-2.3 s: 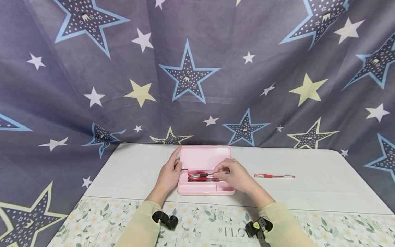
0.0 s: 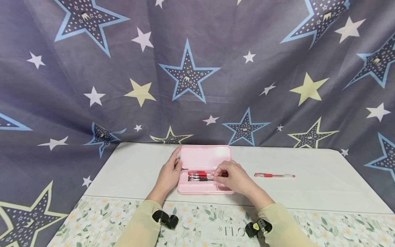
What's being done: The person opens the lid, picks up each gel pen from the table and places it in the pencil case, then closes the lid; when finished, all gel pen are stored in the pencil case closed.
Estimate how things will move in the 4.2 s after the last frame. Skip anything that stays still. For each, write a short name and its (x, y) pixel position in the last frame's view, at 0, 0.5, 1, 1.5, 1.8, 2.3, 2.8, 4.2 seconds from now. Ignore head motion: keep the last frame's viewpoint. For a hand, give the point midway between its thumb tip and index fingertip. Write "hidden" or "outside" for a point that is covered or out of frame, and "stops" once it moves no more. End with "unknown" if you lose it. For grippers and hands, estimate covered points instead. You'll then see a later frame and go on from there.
right hand: (211, 178) (228, 170) (249, 166) (266, 163) (272, 166) (276, 171) (276, 175) (277, 175)

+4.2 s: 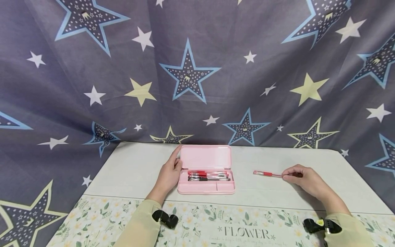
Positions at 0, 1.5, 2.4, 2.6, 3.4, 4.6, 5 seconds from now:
red gel pen: (274, 175) (242, 168) (212, 172) (209, 173) stops
right hand: (277, 176) (247, 168) (217, 172) (216, 173) (215, 175) (229, 160) (229, 154)

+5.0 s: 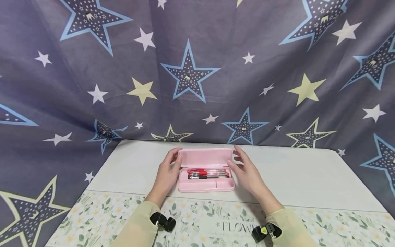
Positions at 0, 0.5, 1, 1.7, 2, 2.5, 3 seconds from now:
pink pencil case: (206, 169) (206, 175) stops
left hand: (178, 152) (180, 161) (190, 171) (193, 172) stops
right hand: (228, 153) (224, 161) (220, 167) (210, 171) stops

